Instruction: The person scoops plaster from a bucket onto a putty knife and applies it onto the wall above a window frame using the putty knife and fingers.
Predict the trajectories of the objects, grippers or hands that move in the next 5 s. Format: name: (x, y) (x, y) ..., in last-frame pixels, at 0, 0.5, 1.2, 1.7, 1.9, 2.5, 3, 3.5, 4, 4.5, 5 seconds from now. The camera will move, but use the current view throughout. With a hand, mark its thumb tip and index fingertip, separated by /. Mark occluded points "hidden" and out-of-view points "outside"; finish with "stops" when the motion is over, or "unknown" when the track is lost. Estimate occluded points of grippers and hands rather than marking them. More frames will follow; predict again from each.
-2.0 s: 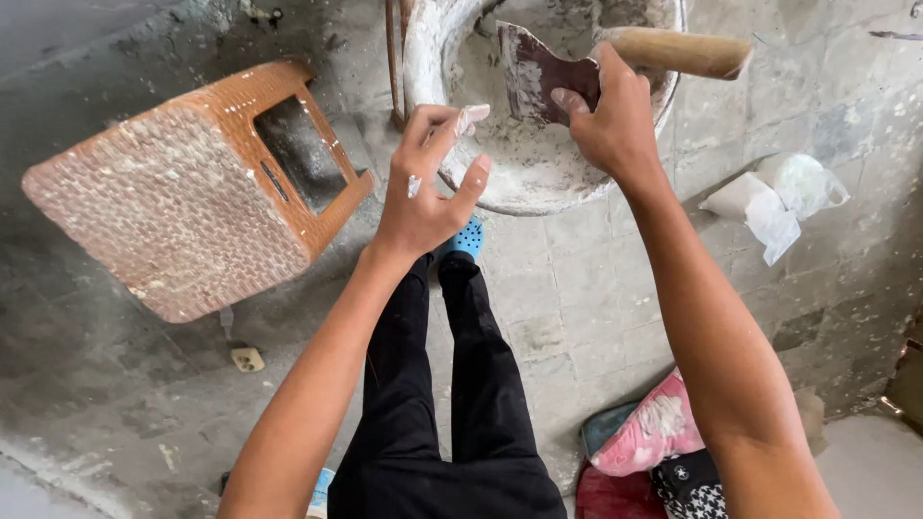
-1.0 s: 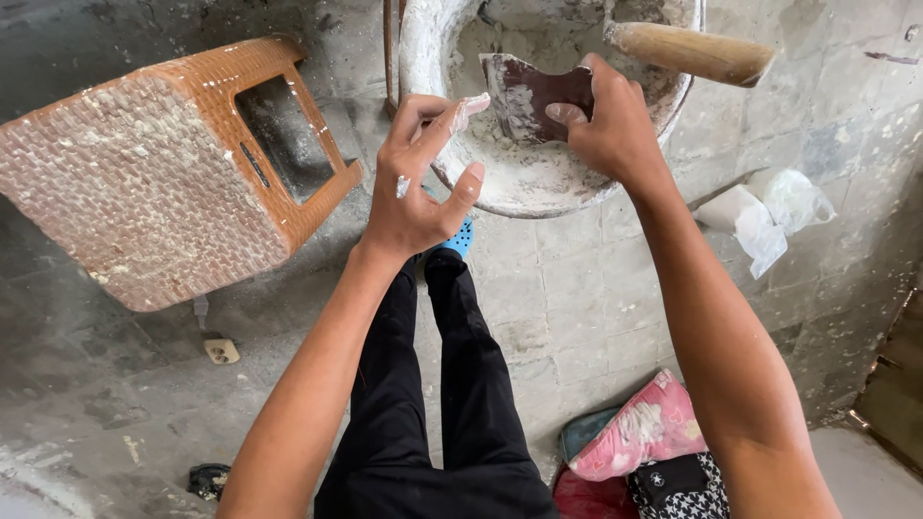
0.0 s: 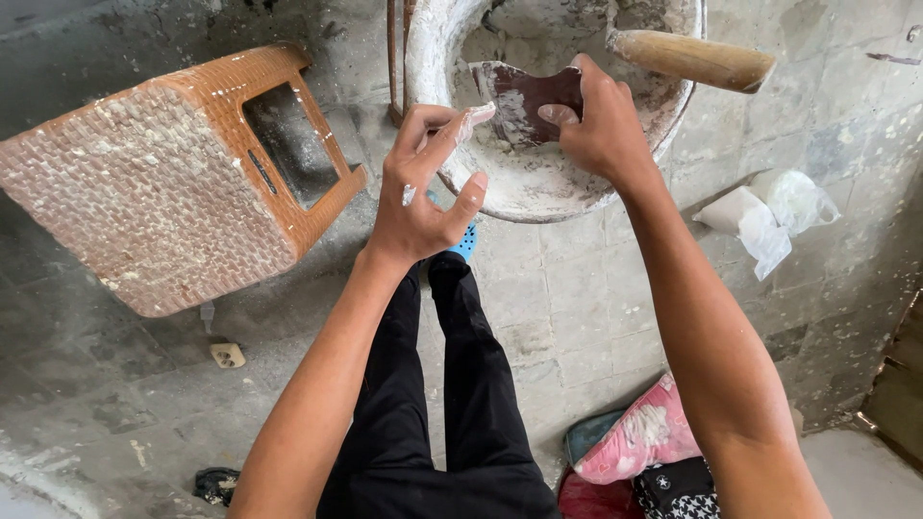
dark maroon putty knife: (526, 104) (550, 92) (723, 15) hidden hidden hidden hidden hidden hidden hidden hidden
left hand: (486, 181)/(477, 116) (464, 162)/(468, 92) (400, 44)/outside unknown
right hand: (546, 110)/(569, 90) (566, 101)/(579, 67) (770, 41)/outside unknown

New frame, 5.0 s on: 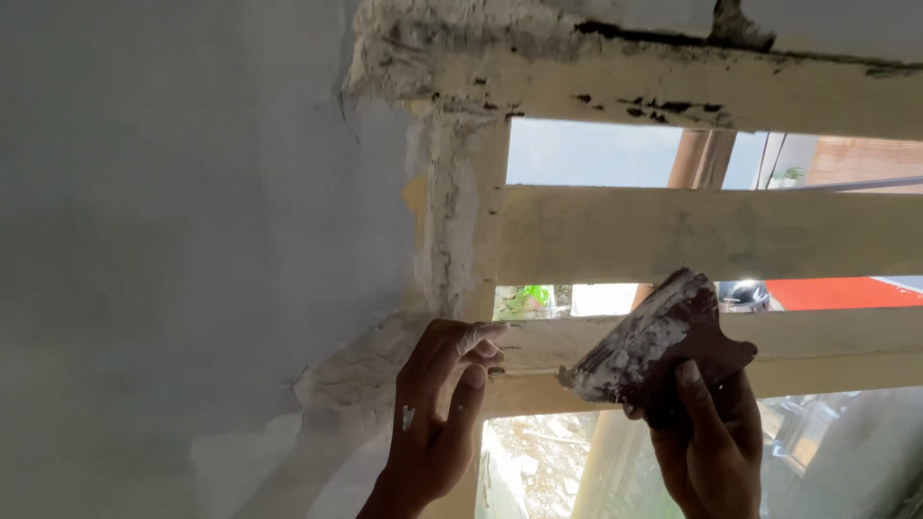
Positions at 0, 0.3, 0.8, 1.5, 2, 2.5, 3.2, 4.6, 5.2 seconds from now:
dark maroon putty knife: (660, 350) (676, 245) (671, 1) outside outside outside outside outside outside
left hand: (480, 361)/(502, 328) (483, 290)/(500, 256) (507, 178)/(513, 145) (499, 136)/(509, 109) (498, 137)/(506, 110) (496, 138)/(501, 105) (503, 145)/(508, 113) (500, 154)/(502, 120) (500, 158)/(504, 124)
right hand: (690, 369)/(684, 331) (704, 269)/(707, 233) (688, 16)/outside outside outside outside outside outside (734, 34)/outside

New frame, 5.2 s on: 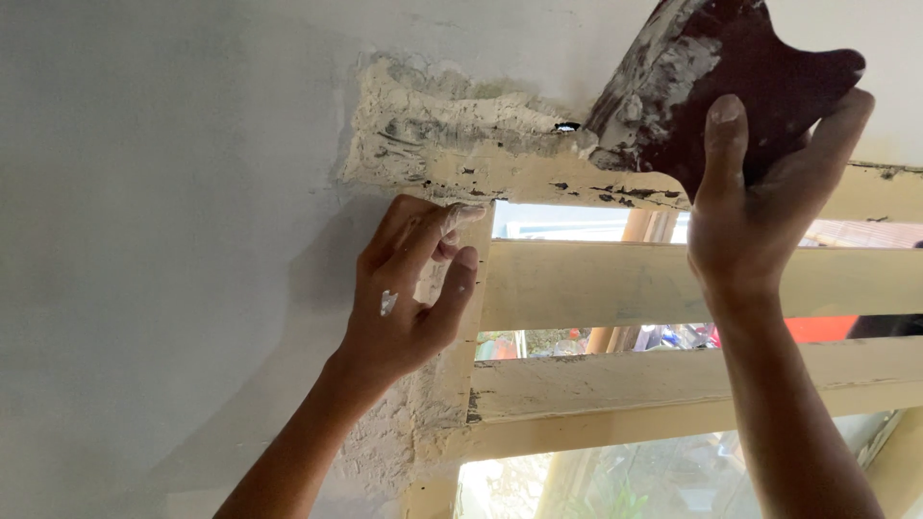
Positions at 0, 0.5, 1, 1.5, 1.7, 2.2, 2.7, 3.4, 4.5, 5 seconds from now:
dark maroon putty knife: (718, 87) (708, 88) (686, 173) (675, 174) (676, 167) (711, 144) (702, 128) (680, 119) (658, 105) (671, 93)
left hand: (471, 248)/(477, 209) (513, 269)/(517, 210) (507, 269)/(514, 213) (525, 240)/(546, 168) (526, 240)/(540, 170) (520, 243)/(542, 164) (518, 242)/(540, 165) (514, 242)/(516, 182) (487, 236)/(517, 152) (457, 229)/(491, 154)
right hand: (729, 129)/(775, 97) (716, 113)/(769, 96) (703, 178)/(743, 177) (687, 195)/(713, 207) (688, 191)/(715, 196) (720, 173)/(758, 164) (713, 150)/(758, 133) (697, 137)/(723, 125) (679, 117)/(705, 105) (697, 104)/(716, 95)

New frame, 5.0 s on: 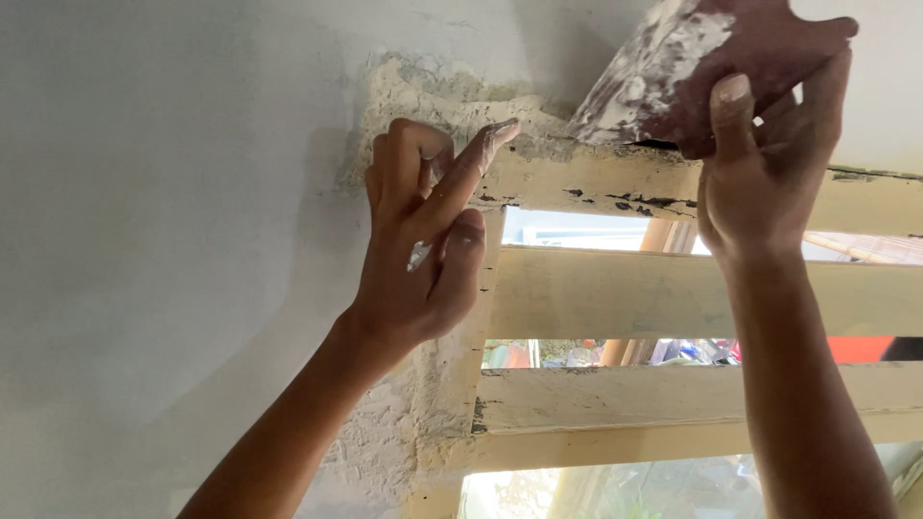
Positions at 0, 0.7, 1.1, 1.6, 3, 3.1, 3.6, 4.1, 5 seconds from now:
dark maroon putty knife: (699, 66) (681, 211) (618, 229) (609, 225) (772, 83) (750, 61) (765, 52) (752, 51) (728, 77)
left hand: (462, 215)/(497, 135) (447, 196)/(485, 132) (446, 204)/(487, 136) (444, 217)/(482, 141) (431, 226)/(469, 149) (432, 230)/(474, 151) (428, 243)/(459, 163) (430, 242)/(469, 162) (489, 256)/(509, 186)
right hand: (728, 79)/(750, 68) (679, 227)/(700, 200) (621, 277)/(634, 240) (614, 266)/(627, 236) (782, 111)/(806, 97) (758, 88)/(772, 77) (762, 79)/(791, 49) (754, 78)/(777, 59) (736, 98)/(764, 62)

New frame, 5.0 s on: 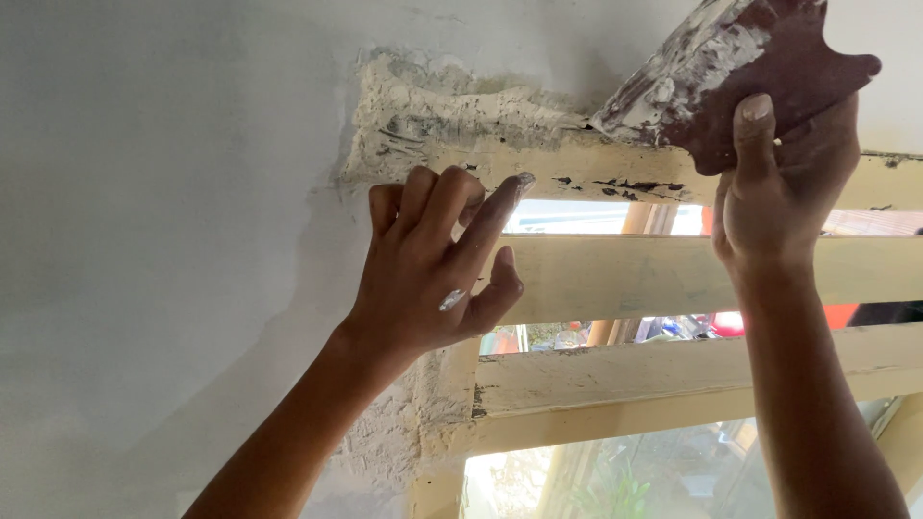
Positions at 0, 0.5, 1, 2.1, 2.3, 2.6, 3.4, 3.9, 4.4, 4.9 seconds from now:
dark maroon putty knife: (738, 81) (767, 65) (722, 71) (731, 95) (681, 143) (663, 166) (623, 215) (585, 249) (567, 289) (579, 286)
left hand: (494, 252)/(519, 181) (485, 260)/(508, 187) (483, 265)/(505, 189) (474, 263)/(487, 203) (491, 250)/(523, 217) (485, 259)/(485, 293) (461, 263)/(480, 287) (446, 259)/(508, 277) (432, 252)/(441, 278) (459, 282)/(496, 224)
right hand: (746, 102)/(774, 68) (774, 79)/(792, 69) (741, 83)/(766, 56) (748, 122)/(760, 96) (710, 173)/(715, 138) (695, 194)/(693, 158) (651, 228)/(664, 195) (611, 262)/(628, 234) (593, 291)/(607, 257) (614, 288)/(610, 254)

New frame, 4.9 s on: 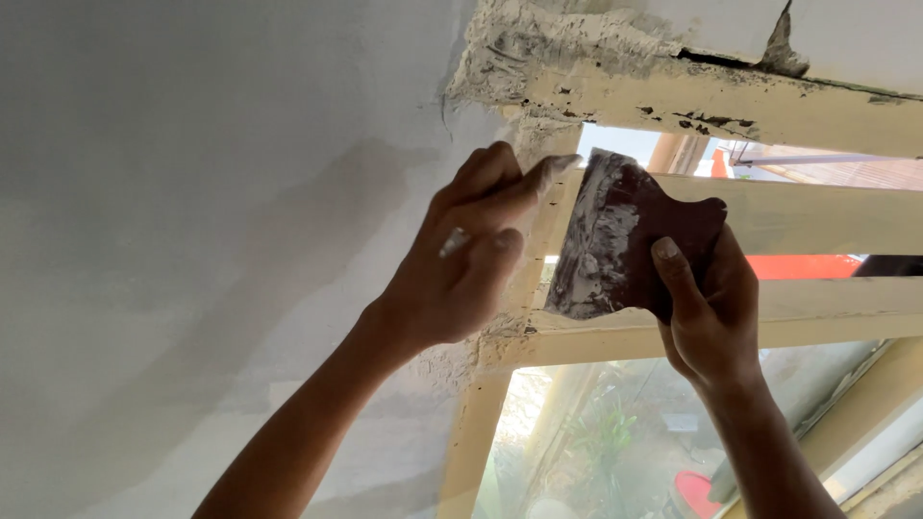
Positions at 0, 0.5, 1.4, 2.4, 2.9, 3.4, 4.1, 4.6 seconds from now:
dark maroon putty knife: (627, 238) (635, 257) (631, 261) (714, 159) (682, 235) (665, 232) (708, 192) (719, 54)
left hand: (519, 221)/(561, 161) (518, 233)/(563, 174) (511, 278)/(556, 249) (527, 253)/(577, 243) (511, 204)/(533, 229) (508, 209)/(573, 243) (501, 209)/(582, 219) (474, 209)/(553, 203)
right hand: (667, 244)/(667, 208) (676, 253)/(662, 217) (678, 256)/(658, 224) (762, 175)/(748, 158) (714, 249)/(737, 240) (700, 250)/(744, 245) (748, 203)/(782, 198) (764, 50)/outside

